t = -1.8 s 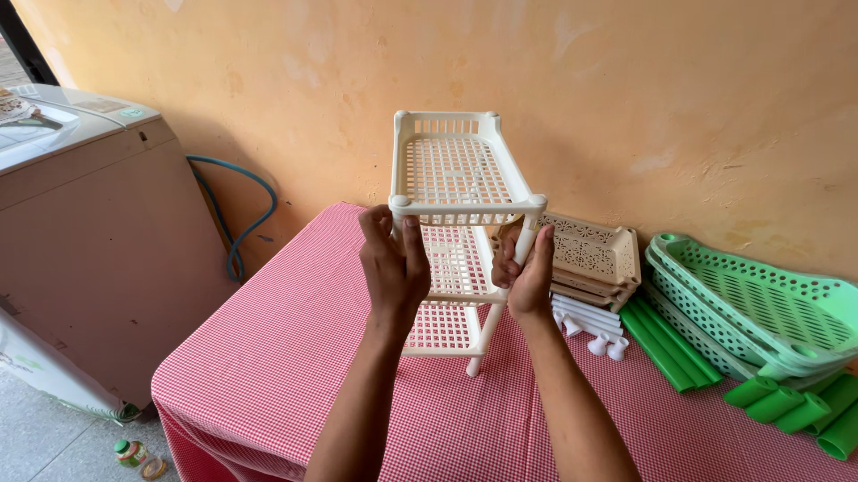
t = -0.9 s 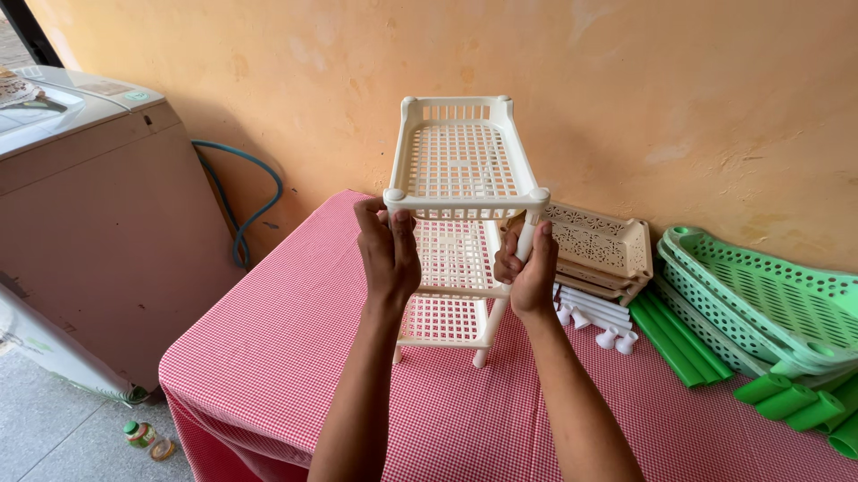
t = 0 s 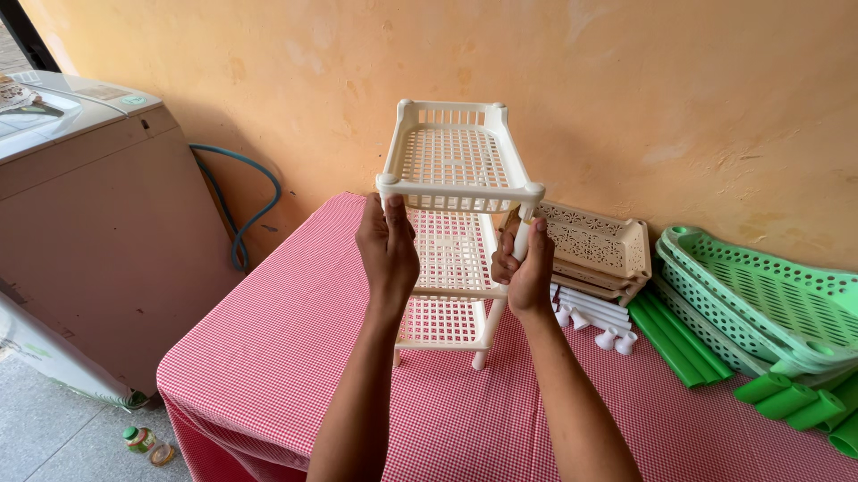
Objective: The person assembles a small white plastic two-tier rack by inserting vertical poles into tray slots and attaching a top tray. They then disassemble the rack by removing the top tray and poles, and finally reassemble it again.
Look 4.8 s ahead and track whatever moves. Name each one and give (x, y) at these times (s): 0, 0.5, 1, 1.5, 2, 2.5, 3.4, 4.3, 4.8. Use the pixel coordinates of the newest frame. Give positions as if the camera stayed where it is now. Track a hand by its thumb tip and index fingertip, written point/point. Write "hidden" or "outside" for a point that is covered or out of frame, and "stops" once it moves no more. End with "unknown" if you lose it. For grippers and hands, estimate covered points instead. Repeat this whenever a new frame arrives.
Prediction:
white plastic tiered rack: (449, 277) (446, 276) (416, 259) (412, 253) (434, 278) (440, 258) (424, 246) stops
white perforated plastic tray: (456, 157) (435, 158) (425, 153) (424, 171) (435, 218) (434, 114) (700, 276) (606, 385) (628, 402)
white plastic pole: hidden (408, 219) (479, 219) (524, 248) (529, 239) (514, 236) (488, 228) stops
white plastic pole: hidden (360, 163) (333, 190) (348, 198) (357, 187) (350, 181) (340, 172) stops
white plastic pole: (523, 234) (523, 225) (534, 192) (543, 180) (545, 183) (539, 189) (521, 180) stops
left hand: (395, 198)/(407, 220) (413, 223)/(431, 238) (489, 225)/(492, 225) (500, 263)/(498, 247) (427, 227)/(453, 183) (427, 153)/(433, 145) (592, 375)/(608, 346) (535, 365)/(525, 314) (530, 363)/(526, 321)
right hand: (546, 219)/(513, 252) (542, 200)/(515, 226) (471, 288)/(487, 258) (511, 273)/(509, 254) (520, 275)/(521, 250) (508, 269)/(501, 255) (755, 403)/(744, 344) (682, 419)/(679, 384) (690, 402)/(696, 374)

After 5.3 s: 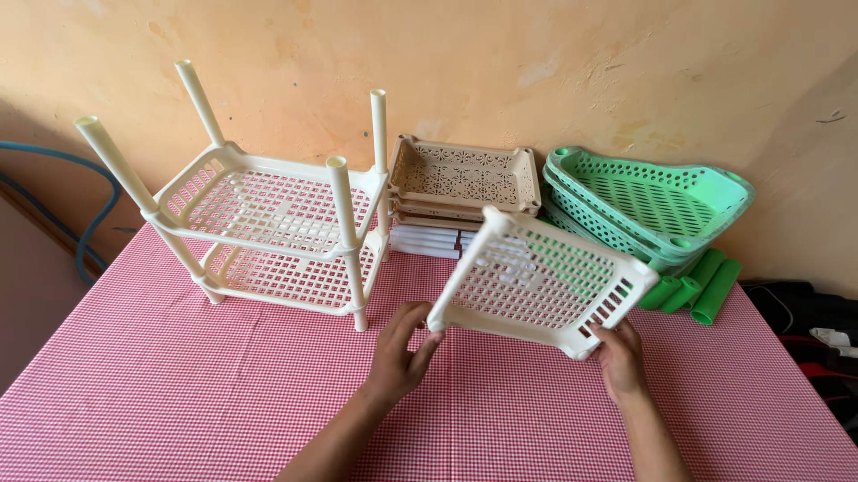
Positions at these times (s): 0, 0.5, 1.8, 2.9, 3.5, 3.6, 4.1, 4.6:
white plastic tiered rack: (275, 238) (275, 238) (275, 238) (28, 300) (94, 294) (99, 290) (155, 287) (288, 300)
white perforated plastic tray: (539, 284) (521, 279) (546, 274) (234, 182) (272, 190) (270, 191) (267, 205) (267, 205)
white plastic pole: (343, 204) (343, 204) (343, 204) outside outside outside (83, 362) (406, 292)
white plastic pole: (117, 165) (117, 165) (117, 165) hidden outside outside outside (116, 221)
white plastic pole: (379, 130) (379, 130) (379, 130) (125, 199) (200, 243) (205, 243) (291, 200) (431, 193)
left hand: (442, 332)/(436, 307) (416, 306)/(423, 305) (262, 264)/(245, 271) outside outside/(14, 310) outside/(28, 301) (67, 308)/(103, 290) (304, 307)/(285, 286)
right hand: (599, 326)/(591, 306) (673, 351)/(592, 320) (625, 318)/(612, 304) (345, 188)/(349, 199) (349, 205)/(364, 200) (347, 210)/(359, 200) (325, 216)/(333, 210) (478, 269)/(486, 245)

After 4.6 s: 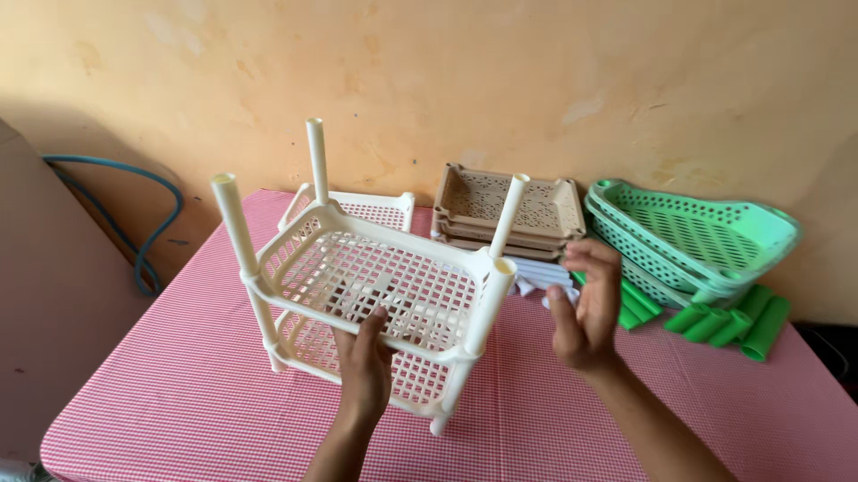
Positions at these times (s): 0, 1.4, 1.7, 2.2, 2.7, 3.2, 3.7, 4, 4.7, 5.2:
white plastic tiered rack: (371, 308) (430, 260) (444, 256) (450, 253) (452, 255) stops
white plastic pole: (488, 307) (557, 351) (557, 347) (560, 353) (556, 354) (557, 361) stops
white plastic pole: (236, 225) (525, 136) (556, 161) (559, 170) stops
white plastic pole: (508, 216) (544, 311) hidden hidden hidden hidden hidden hidden (536, 348) (527, 348)
left hand: (379, 316)/(358, 295) (426, 238)/(414, 232) (394, 213)/(363, 177) (402, 212)/(386, 186) stops
right hand: (556, 289)/(563, 267) (510, 373)/(513, 346) (514, 361)/(514, 337) (527, 355)/(526, 343) (520, 364)/(511, 343) (521, 370)/(528, 360) (524, 364)/(520, 346) (527, 366)/(521, 368) (534, 369)/(540, 355) (534, 374)/(545, 380)

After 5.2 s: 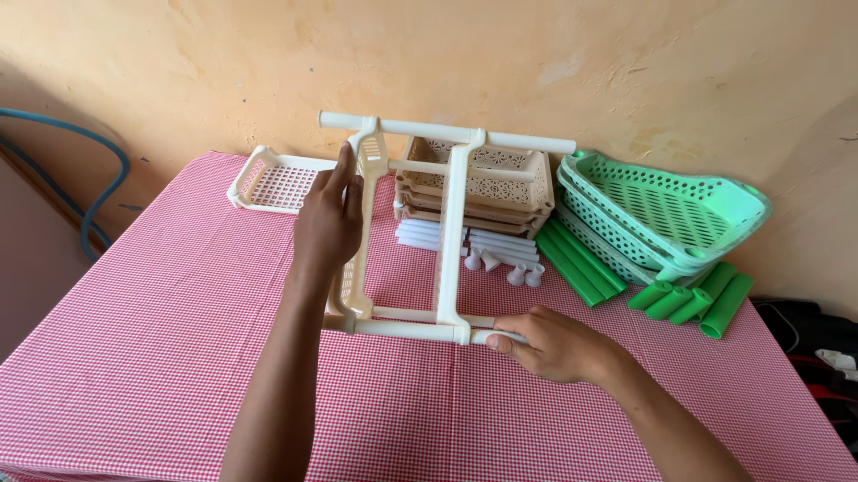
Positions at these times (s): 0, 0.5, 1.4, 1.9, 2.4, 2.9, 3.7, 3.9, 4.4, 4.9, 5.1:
white plastic tiered rack: (406, 230) (408, 232) (409, 235) (409, 236) (401, 261) (375, 259) (389, 254) (391, 257) (396, 267) (403, 264) (406, 263)
white plastic pole: (516, 339) (516, 339) (518, 343) (536, 335) (482, 263) (381, 236) (316, 213) (313, 215) (304, 220) stops
white plastic pole: (531, 142) (530, 143) (530, 146) (534, 144) (540, 161) (486, 135) (434, 154) (443, 156) (502, 173) (531, 181) (537, 179)
white plastic pole: (485, 323) (494, 323) (490, 325) (484, 323) (491, 327) (470, 316) (453, 327) (457, 329) (471, 347) (481, 362) (484, 359)
left hand: (357, 178)/(346, 146) (358, 179)/(347, 146) (358, 182)/(346, 149) (358, 184)/(347, 151) (341, 211)/(325, 169) (309, 217)/(294, 176) (328, 225)/(317, 184) (334, 226)/(323, 186) (344, 213)/(334, 171) (351, 201)/(345, 165) (350, 201)/(344, 164)
right hand: (492, 349)/(502, 354) (496, 346)/(505, 334) (505, 350)/(506, 340) (536, 344)/(532, 345) (492, 282)/(491, 265) (403, 250)/(408, 243) (369, 238)/(358, 229) (375, 236)/(363, 229) (498, 267)/(500, 265) (518, 193)/(528, 159) (509, 185)/(515, 157)

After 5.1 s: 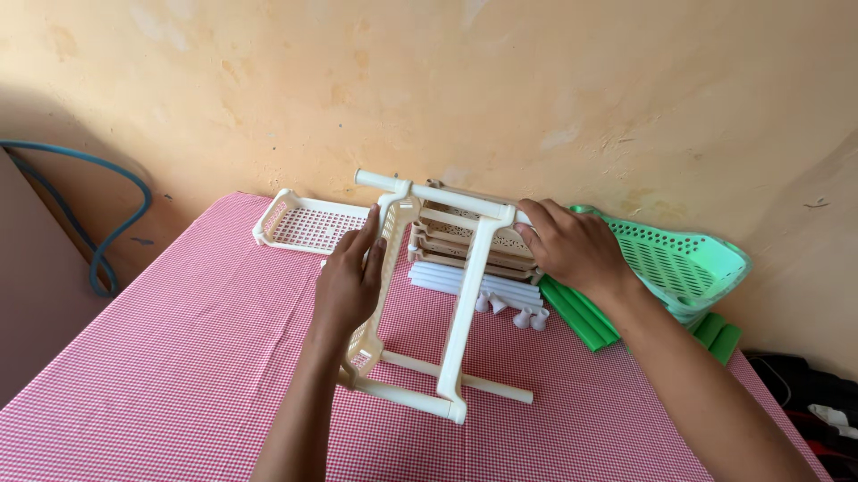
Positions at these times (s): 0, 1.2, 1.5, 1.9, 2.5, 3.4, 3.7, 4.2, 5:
white plastic tiered rack: (426, 297) (426, 302) (423, 307) (417, 317) (419, 290) (412, 293) (419, 295) (418, 277) (415, 279)
white plastic pole: (556, 225) (560, 240) (545, 267) (456, 283) (344, 262) (326, 257) stops
white plastic pole: (497, 388) (499, 389) (497, 384) (497, 374) (476, 344) (481, 358) (488, 372) (495, 381) (491, 384)
left hand: (379, 240)/(375, 208) (378, 244)/(372, 211) (371, 251)/(362, 216) (357, 278)/(347, 239) (349, 290)/(337, 249) (357, 271)/(346, 230) (369, 247)/(361, 212) (383, 221)/(377, 195) (379, 221)/(372, 199)
right hand: (520, 230)/(525, 207) (516, 242)/(540, 244) (533, 270)/(523, 259) (471, 299)/(472, 288) (365, 275)/(359, 268) (431, 286)/(425, 280) (479, 364)/(476, 356) (468, 385)/(471, 371) (460, 386)/(466, 382)

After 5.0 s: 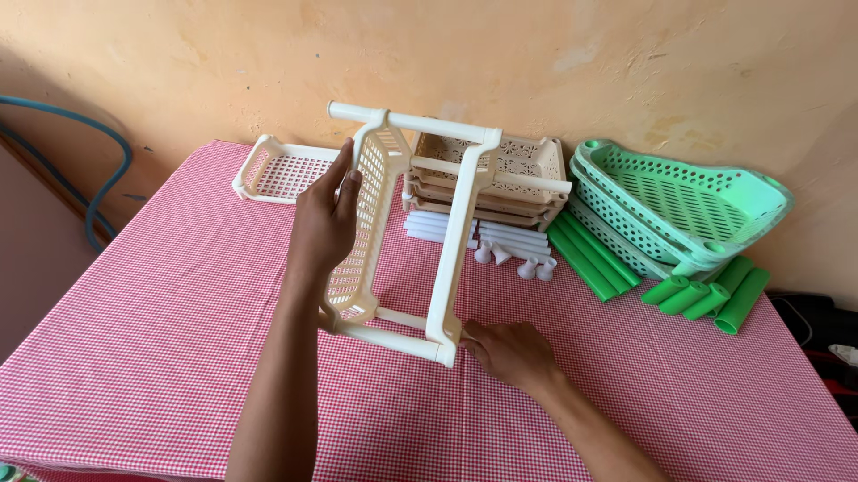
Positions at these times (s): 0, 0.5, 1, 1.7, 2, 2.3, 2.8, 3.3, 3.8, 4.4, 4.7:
white plastic tiered rack: (406, 234) (409, 237) (411, 238) (413, 254) (410, 264) (406, 289) (393, 299) (387, 295) (400, 291) (415, 294) (428, 285)
white plastic pole: (492, 341) (496, 340) (496, 343) (517, 364) (541, 334) (443, 287) (302, 219) (283, 217) (284, 217) (309, 230) (309, 230)
left hand: (358, 171)/(350, 145) (359, 172)/(350, 142) (359, 174)/(352, 144) (360, 189)/(357, 158) (353, 201)/(348, 164) (313, 269)/(306, 227) (299, 308)/(284, 266) (300, 312)/(278, 265) (308, 313)/(288, 266) (348, 261)/(336, 213) (377, 223)/(375, 178)
right hand: (459, 344)/(466, 339) (469, 348)/(475, 330) (471, 352)/(477, 342) (492, 346)/(511, 375) (535, 313)/(520, 329) (518, 274)/(504, 267) (379, 231)/(372, 226) (343, 235)/(339, 230) (334, 235)/(333, 232) (483, 296)/(487, 295) (559, 287)/(569, 277)

